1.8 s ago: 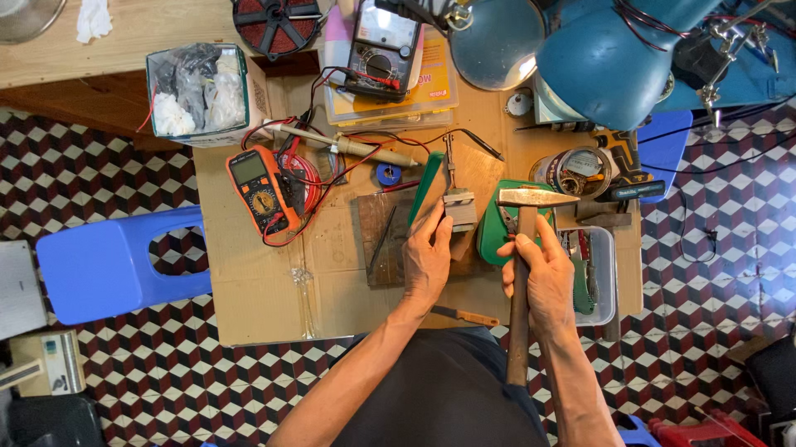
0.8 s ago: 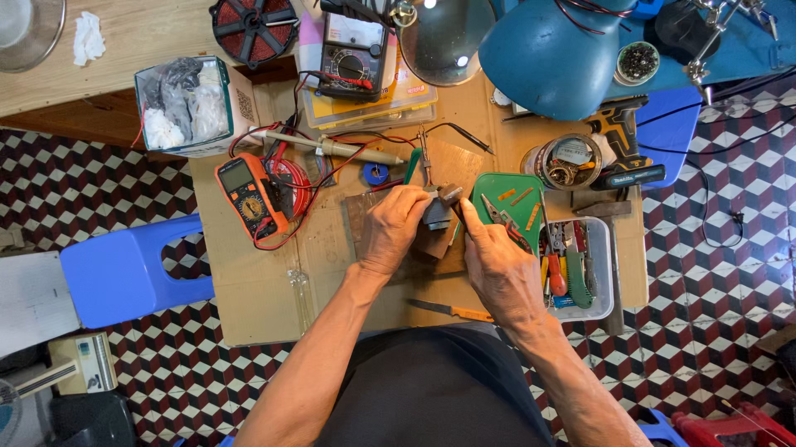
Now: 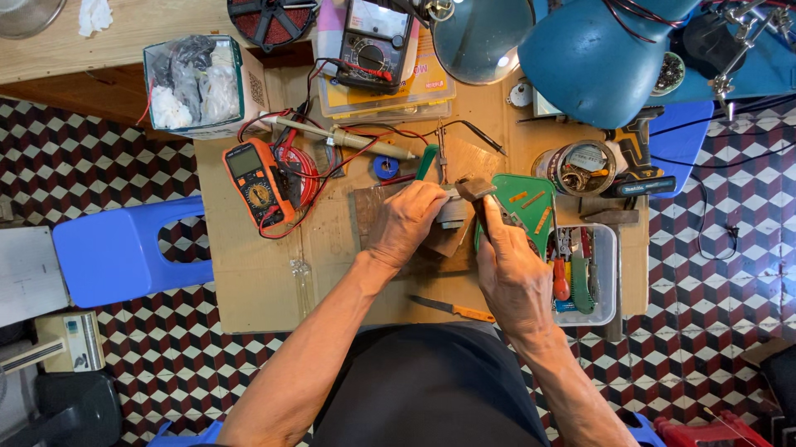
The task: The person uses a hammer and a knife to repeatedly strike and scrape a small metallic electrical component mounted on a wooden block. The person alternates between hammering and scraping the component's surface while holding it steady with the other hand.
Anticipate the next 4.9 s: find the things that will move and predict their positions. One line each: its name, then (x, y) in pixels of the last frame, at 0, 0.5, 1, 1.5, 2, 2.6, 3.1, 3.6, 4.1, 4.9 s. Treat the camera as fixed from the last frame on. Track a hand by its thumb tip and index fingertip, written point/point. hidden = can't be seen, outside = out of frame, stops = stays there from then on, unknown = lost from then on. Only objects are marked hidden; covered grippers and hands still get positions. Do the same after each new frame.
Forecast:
hammer with wooden handle: (486, 225) (476, 226) (472, 227) (474, 225) (474, 225) (469, 226) (469, 227) (474, 227) (491, 234) (457, 225)
left hand: (441, 202)/(442, 196) (440, 200)/(440, 193) (433, 200)/(433, 194) (433, 198)/(431, 194) (433, 198)/(430, 194) (433, 200)/(432, 194) (433, 200)/(433, 193) (433, 201)/(432, 194) (432, 208)/(415, 190) (449, 216)/(437, 188)
right hand: (484, 240)/(490, 195) (475, 239)/(477, 197) (472, 241)/(476, 196) (474, 239)/(478, 194) (474, 240)/(478, 195) (470, 241)/(471, 195) (468, 238)/(471, 198) (474, 241)/(477, 197) (483, 245)/(498, 206) (459, 239)/(458, 195)

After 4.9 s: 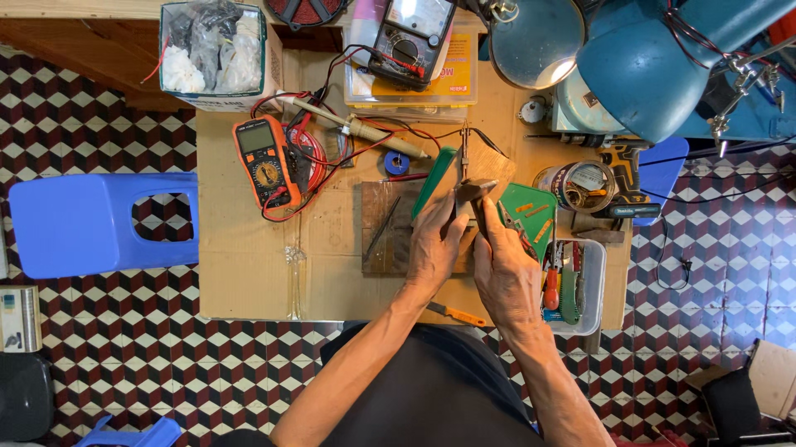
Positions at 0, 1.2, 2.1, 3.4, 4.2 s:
hammer with wooden handle: (484, 227) (544, 309) (561, 308) (548, 256) (535, 245)
small metal motor with shaft: (463, 209) (466, 211) (497, 218) (470, 204) (469, 202)
left hand: (466, 219)/(454, 189) (479, 221)/(449, 197) (489, 217)/(492, 203) (469, 226)/(467, 187) (468, 223)/(465, 186)
right hand: (483, 242)/(490, 198) (532, 305)/(552, 292) (553, 306)/(567, 294) (534, 260)/(555, 233) (522, 252)/(542, 224)

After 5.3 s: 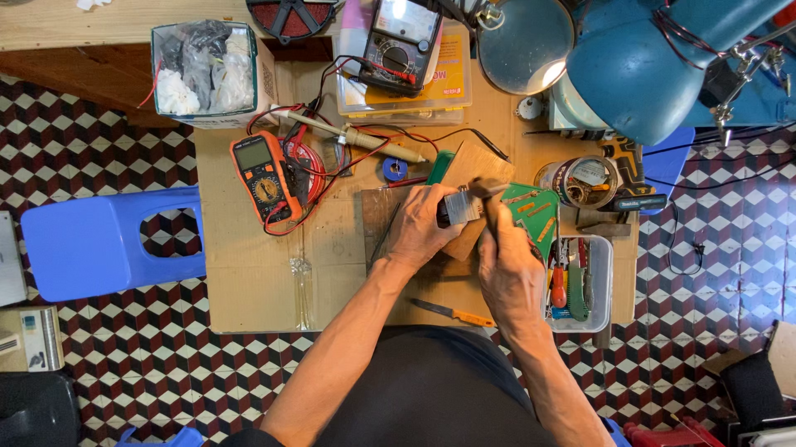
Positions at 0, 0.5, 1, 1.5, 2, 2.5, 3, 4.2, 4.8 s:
hammer with wooden handle: (496, 226) (498, 232) (490, 239) (472, 235) (483, 251) (490, 236) (497, 244) (539, 285) (553, 269)
left hand: (461, 224)/(452, 195) (459, 221)/(451, 194) (461, 221)/(451, 194) (458, 225)/(445, 191) (459, 228)/(449, 192) (462, 221)/(452, 193) (466, 221)/(450, 193) (470, 221)/(456, 195) (470, 216)/(470, 200)
right hand: (490, 235)/(505, 203) (492, 239)/(503, 209) (482, 251)/(491, 223) (466, 245)/(474, 217) (476, 263)/(486, 234) (484, 242)/(492, 214) (490, 250)/(501, 220) (521, 290)/(538, 266) (537, 270)/(553, 246)

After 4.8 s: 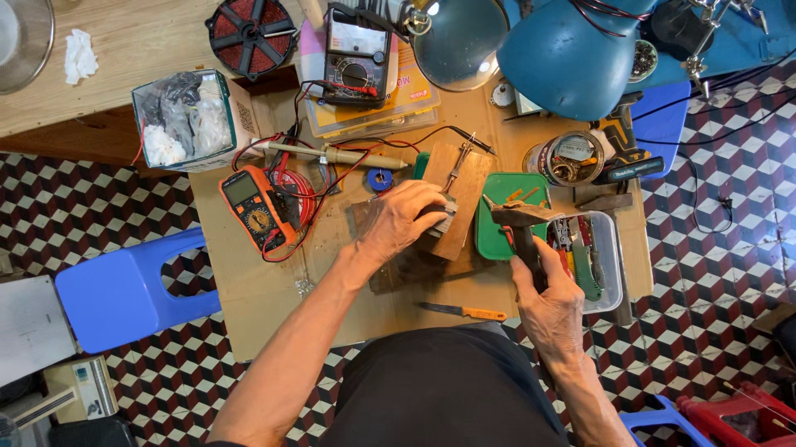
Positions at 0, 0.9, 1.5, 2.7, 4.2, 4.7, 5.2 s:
hammer with wooden handle: (531, 258) (532, 302) (499, 281) (499, 281) (499, 281) (508, 297) (483, 236)
small metal motor with shaft: (440, 212) (460, 214) (457, 213) (453, 205) (453, 205) (454, 208) (447, 212)
red-handled needle-nose pliers: (504, 223) (504, 223) (510, 226) (461, 238) (513, 217) stops
left hand: (443, 217)/(440, 201) (456, 217)/(437, 189) (455, 231)/(443, 200) (447, 229)/(436, 196) (455, 226)/(438, 196) stops
right hand: (515, 261)/(529, 235) (508, 302)/(505, 277) (508, 250)/(523, 227) (465, 252)/(448, 253) (514, 261)/(531, 240) (481, 295)/(486, 282) (475, 241)/(486, 211)

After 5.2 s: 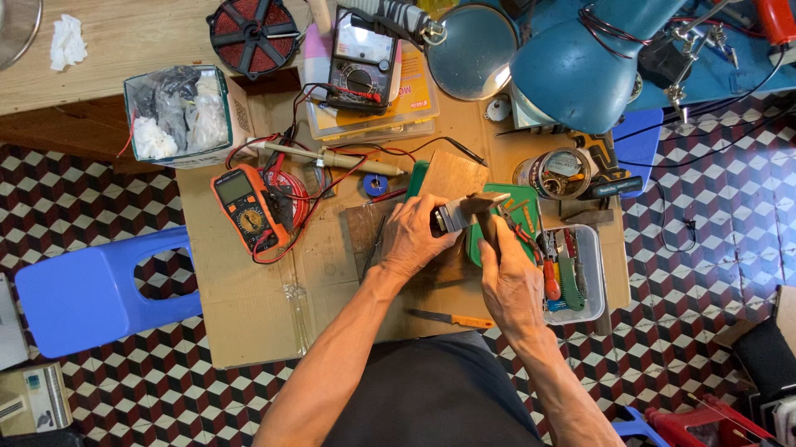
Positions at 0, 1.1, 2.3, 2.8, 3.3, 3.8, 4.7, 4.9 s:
hammer with wooden handle: (493, 238) (488, 248) (468, 243) (478, 232) (467, 229) (480, 234) (474, 233) (468, 237)
right hand: (485, 243)/(496, 214) (482, 253)/(488, 225) (465, 253)/(467, 227) (468, 240)/(474, 214) (462, 235)/(467, 209) (468, 239)/(475, 212) (467, 241)/(472, 221) (460, 241)/(466, 224)

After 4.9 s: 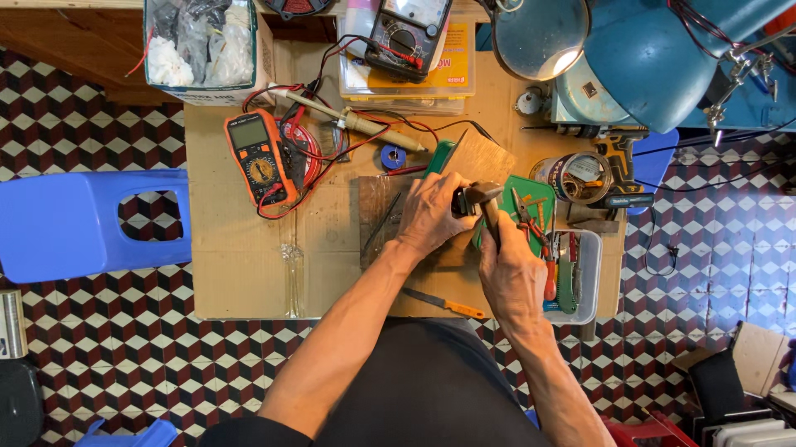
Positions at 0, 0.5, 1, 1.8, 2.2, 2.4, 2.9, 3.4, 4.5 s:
hammer with wooden handle: (495, 228) (501, 225) (503, 233) (494, 223) (499, 231) (502, 232) (505, 227) (509, 222) (509, 241)
right hand: (486, 231)/(495, 214) (491, 231)/(501, 209) (492, 246)/(499, 224) (487, 227)/(496, 217) (490, 239)/(498, 221) (494, 239)/(502, 222) (497, 234)/(507, 209) (502, 224)/(514, 199) (503, 247)/(515, 223)

